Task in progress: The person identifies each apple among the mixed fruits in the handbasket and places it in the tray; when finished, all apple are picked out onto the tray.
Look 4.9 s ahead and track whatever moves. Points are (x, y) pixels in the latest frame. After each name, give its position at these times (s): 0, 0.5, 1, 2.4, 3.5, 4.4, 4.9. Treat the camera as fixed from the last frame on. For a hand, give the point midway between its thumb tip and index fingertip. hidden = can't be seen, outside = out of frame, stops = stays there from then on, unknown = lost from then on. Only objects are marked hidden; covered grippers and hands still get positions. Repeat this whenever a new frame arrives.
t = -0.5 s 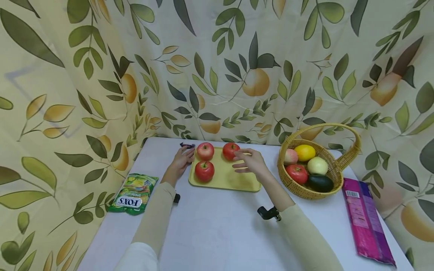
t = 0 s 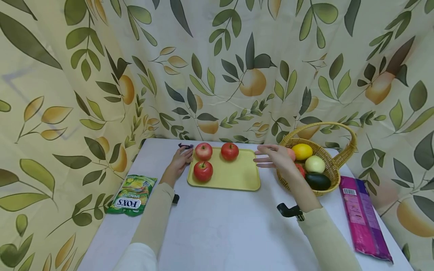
red apple: (298, 171) (298, 171) (298, 171) (295, 171) (300, 159) (285, 160) (269, 161)
right hand: (266, 146) (295, 145) (305, 152) (305, 162) (313, 151) (298, 151) (281, 152)

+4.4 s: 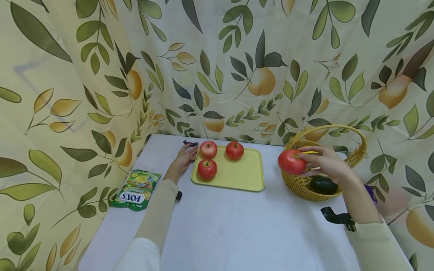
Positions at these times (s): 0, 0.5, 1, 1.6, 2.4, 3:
red apple: (292, 162) (275, 162) (259, 162) (247, 161) (237, 167) hidden
right hand: (305, 154) (288, 153) (271, 154) (260, 154) (251, 159) unknown

